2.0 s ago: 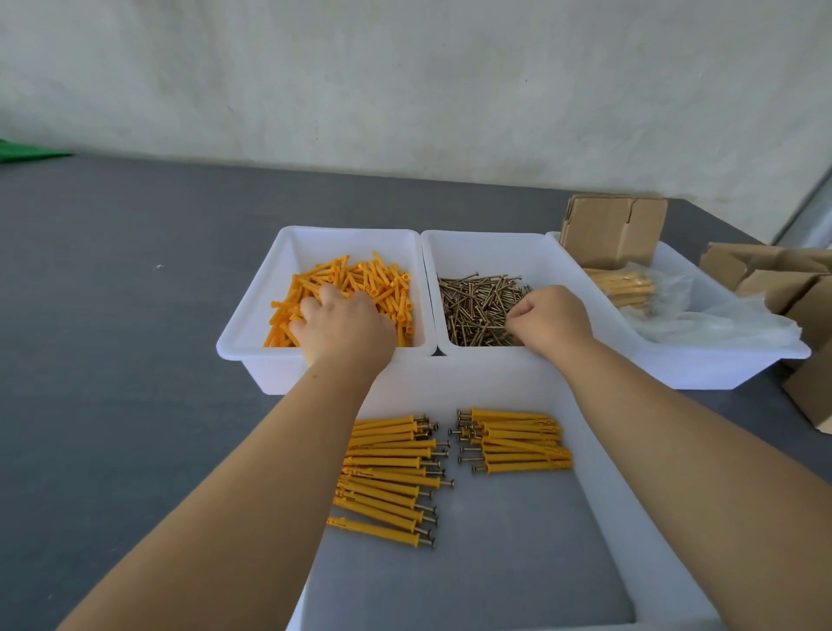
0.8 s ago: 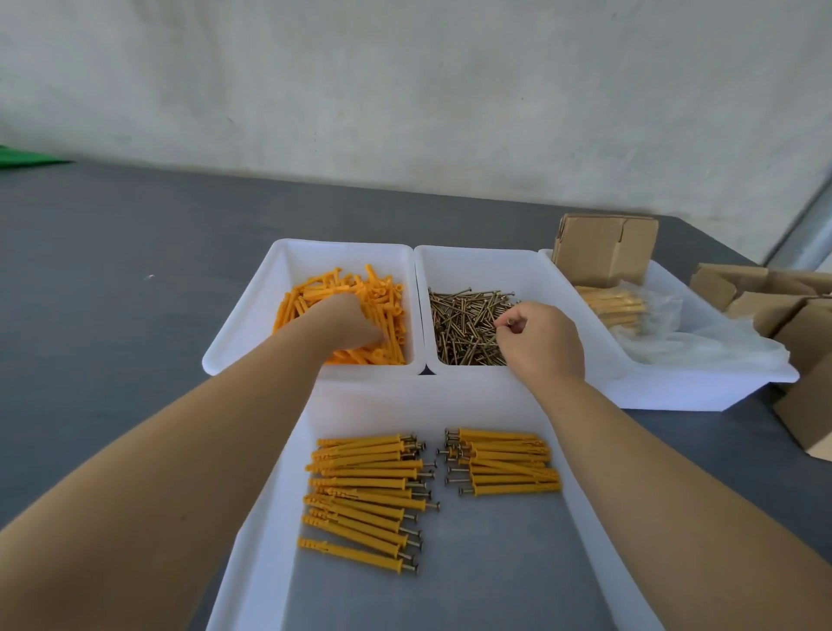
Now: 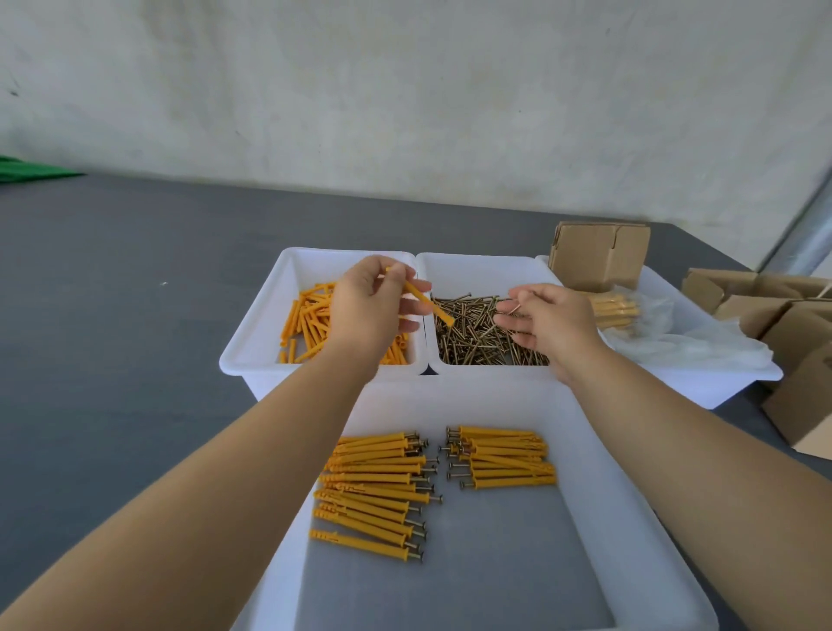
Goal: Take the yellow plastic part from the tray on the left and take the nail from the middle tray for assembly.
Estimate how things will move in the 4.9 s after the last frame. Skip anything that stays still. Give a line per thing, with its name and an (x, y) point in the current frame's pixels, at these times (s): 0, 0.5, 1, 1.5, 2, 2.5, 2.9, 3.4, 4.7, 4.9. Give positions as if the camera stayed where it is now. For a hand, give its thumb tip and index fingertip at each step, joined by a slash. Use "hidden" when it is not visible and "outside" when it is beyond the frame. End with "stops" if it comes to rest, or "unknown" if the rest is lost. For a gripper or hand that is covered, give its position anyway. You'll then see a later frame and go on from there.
yellow plastic wall plug: (424, 298) (438, 375) (422, 420) (465, 434) (522, 495) (519, 491) stops
metal nail: (517, 307) (497, 349) (492, 350) (496, 381) (486, 425) (476, 465) (470, 495) stops
metal nail: hidden hidden hidden hidden hidden hidden hidden hidden (473, 318) (476, 336)
left hand: (392, 267)/(411, 275) (450, 346)/(459, 341) (470, 386)/(468, 381) (489, 392)/(493, 377) (486, 464)/(492, 467) (497, 469)/(500, 465) (472, 351)/(458, 352) (383, 338)/(376, 366) (398, 309)/(397, 324) (390, 291)/(395, 277)
right hand: (525, 293)/(508, 293) (524, 311)/(501, 314) (522, 313)/(498, 313) (524, 302)/(489, 306) (511, 313)/(488, 316) (494, 323)/(477, 330) (501, 322)/(487, 315) (474, 363)/(470, 366) (503, 290)/(483, 295) (508, 303)/(490, 303)

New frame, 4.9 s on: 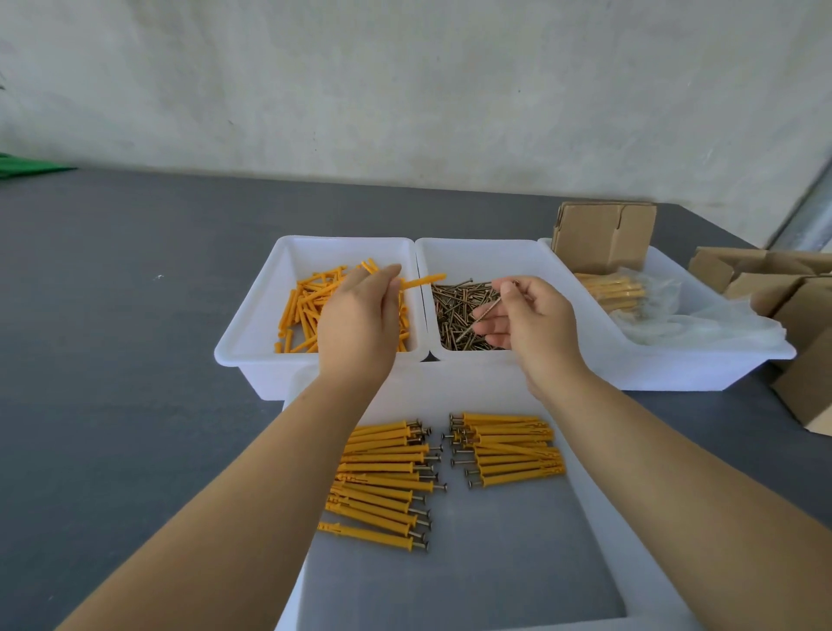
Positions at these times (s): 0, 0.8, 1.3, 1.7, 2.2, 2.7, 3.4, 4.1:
yellow plastic wall plug: (413, 282) (418, 418) (455, 403) (536, 477) (530, 497) stops
metal nail: (478, 320) (491, 311) (494, 354) (489, 398) (483, 450) (478, 500) stops
left hand: (388, 275)/(393, 261) (457, 344)/(463, 305) (490, 369)/(498, 358) (501, 471)/(510, 465) (521, 464)/(494, 458) (387, 332)/(374, 348) (403, 332)/(392, 315) (441, 279)/(432, 271)
right hand: (511, 285)/(492, 285) (497, 291)/(505, 272) (522, 274)/(494, 285) (524, 279)/(498, 286) (505, 287)/(491, 293) (464, 331)/(481, 330) (470, 350)/(483, 361) (491, 301)/(491, 288)

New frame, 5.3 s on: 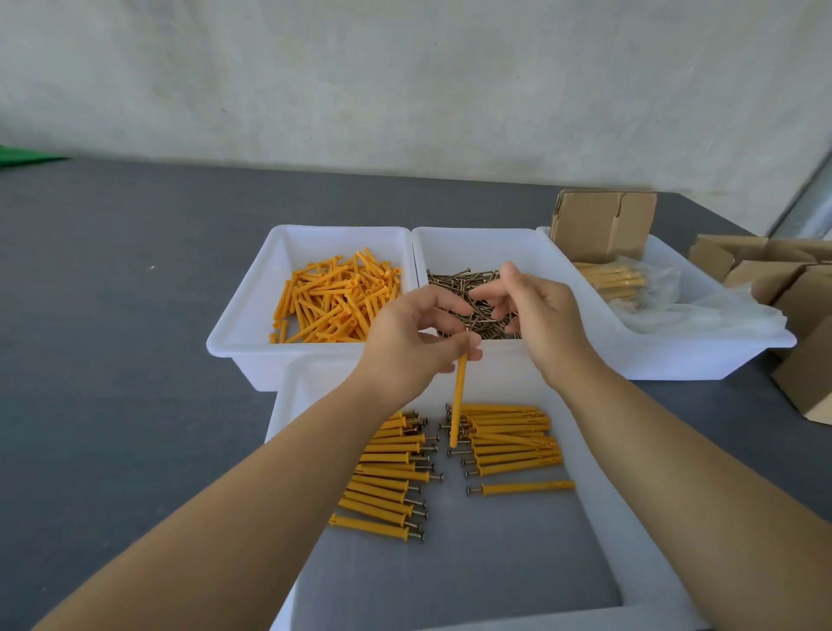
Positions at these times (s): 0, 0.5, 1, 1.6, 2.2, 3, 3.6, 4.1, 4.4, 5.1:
yellow plastic wall plug: (458, 397) (532, 446) (526, 471) stops
metal nail: (468, 327) (471, 395) (473, 459) stops
yellow plastic wall plug: hidden hidden hidden hidden hidden (426, 300) (454, 358) (440, 345) (433, 352) (461, 327)
metal nail: hidden hidden hidden hidden hidden (473, 305) (463, 283) (464, 292) (486, 282) (493, 291)
left hand: (477, 340)/(466, 314) (513, 435)/(519, 422) (500, 359)/(497, 358) (369, 319)/(361, 350) (355, 276)/(362, 262) (413, 279)/(409, 283) (475, 360)/(452, 287) (443, 312)/(465, 325) (447, 324)/(465, 315) (451, 332)/(473, 312)
right hand: (509, 264)/(473, 288) (517, 268)/(484, 290) (507, 277)/(492, 299) (481, 334)/(478, 344) (467, 334)/(471, 334) (471, 301)/(479, 264) (461, 302)/(463, 251) (462, 288)/(475, 249) (484, 278)/(506, 244) (495, 279)/(507, 252)

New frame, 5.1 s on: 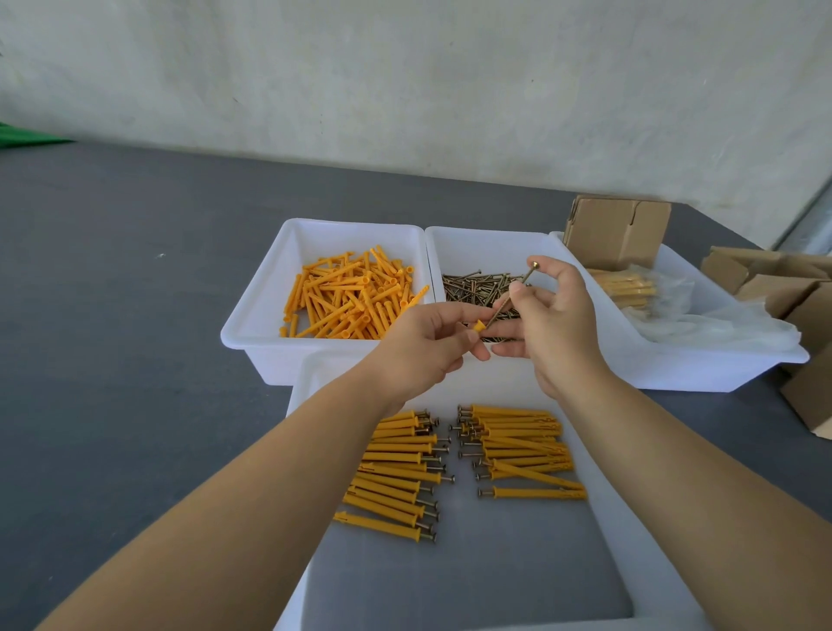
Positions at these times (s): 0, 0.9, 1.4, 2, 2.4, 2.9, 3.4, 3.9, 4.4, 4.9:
yellow plastic wall plug: (476, 329) (488, 331) (554, 439) (536, 465) stops
metal nail: (511, 294) (498, 322) (518, 410) hidden hidden hidden hidden hidden hidden hidden
yellow plastic wall plug: hidden hidden hidden hidden hidden hidden hidden (459, 312) (448, 386) (456, 380)
metal nail: hidden hidden hidden hidden hidden hidden hidden (485, 269) (519, 292) (498, 294)
left hand: (469, 334)/(493, 314) (483, 334)/(498, 323) (526, 421)/(536, 412) (421, 306)/(425, 301) (390, 318)/(394, 340) (400, 313)/(384, 349) (388, 308)/(395, 301) (444, 271)/(459, 261) (473, 337)/(474, 332) (479, 332)/(472, 323)
right hand: (514, 282)/(528, 255) (522, 270)/(503, 272) (534, 276)/(516, 278) (520, 310)/(507, 309) (505, 332)/(496, 334) (487, 354)/(501, 362) (498, 313)/(498, 314) (497, 292)/(485, 292) (501, 307)/(497, 299) (481, 316)/(498, 253)

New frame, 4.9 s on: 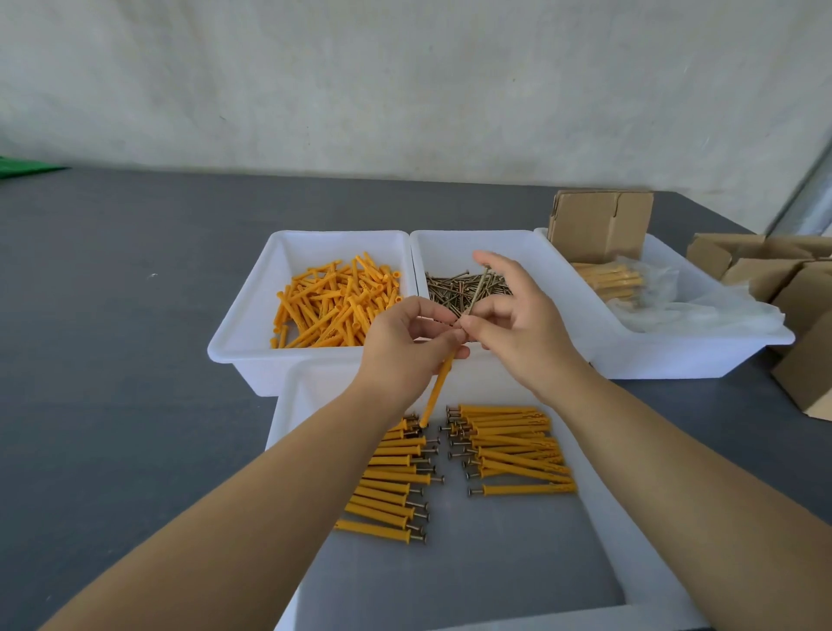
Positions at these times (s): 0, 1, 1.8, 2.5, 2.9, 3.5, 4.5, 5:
yellow plastic wall plug: hidden hidden hidden (370, 295) (389, 305) (442, 333) hidden hidden
metal nail: hidden hidden hidden hidden (468, 314) (456, 331) hidden hidden
left hand: (459, 333)/(451, 324) (484, 394)/(492, 390) (381, 326)/(371, 356) (382, 295)/(386, 283) (413, 286)/(423, 280) (445, 341)/(444, 331) (493, 411)/(499, 408) (490, 378)/(496, 380)
right hand: (461, 316)/(474, 253) (528, 270)/(505, 270) (470, 339)/(468, 338) (455, 318)/(453, 317) (469, 300)/(462, 268) (471, 328)/(447, 324) (535, 268)/(523, 252) (515, 283)/(506, 271)

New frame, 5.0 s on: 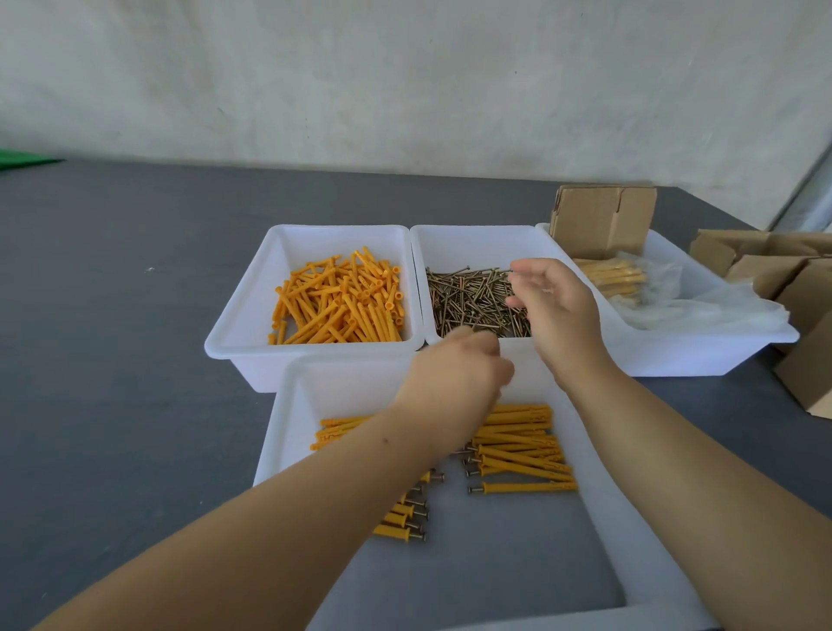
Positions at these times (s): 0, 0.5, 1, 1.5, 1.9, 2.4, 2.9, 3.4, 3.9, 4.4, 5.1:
yellow plastic wall plug: hidden hidden (381, 320) (367, 271) (388, 384) (439, 325) (425, 327) (361, 455) (369, 457) stops
metal nail: hidden hidden hidden (471, 297) (474, 282) (465, 290) (441, 324) (408, 441) (417, 450) stops
yellow plastic wall plug: hidden hidden hidden hidden hidden hidden hidden hidden hidden (411, 333) (380, 271)
left hand: (491, 376)/(497, 377) (388, 314)/(367, 354) (397, 320)/(385, 321) (382, 261)/(387, 254) (424, 312)/(435, 292) (432, 322)/(442, 307) (423, 328)/(435, 310) (359, 302)/(366, 298) (384, 315)/(358, 356) (403, 327)/(388, 348) (393, 270)/(394, 267)
right hand: (517, 280)/(508, 267) (476, 326)/(470, 331) (459, 352)/(465, 353) (467, 290)/(465, 274) (489, 265)/(482, 244) (477, 275)/(468, 261) (430, 333)/(421, 323) (388, 444)/(385, 437) (462, 318)/(470, 326) (465, 330)/(483, 354) (468, 318)/(459, 322)

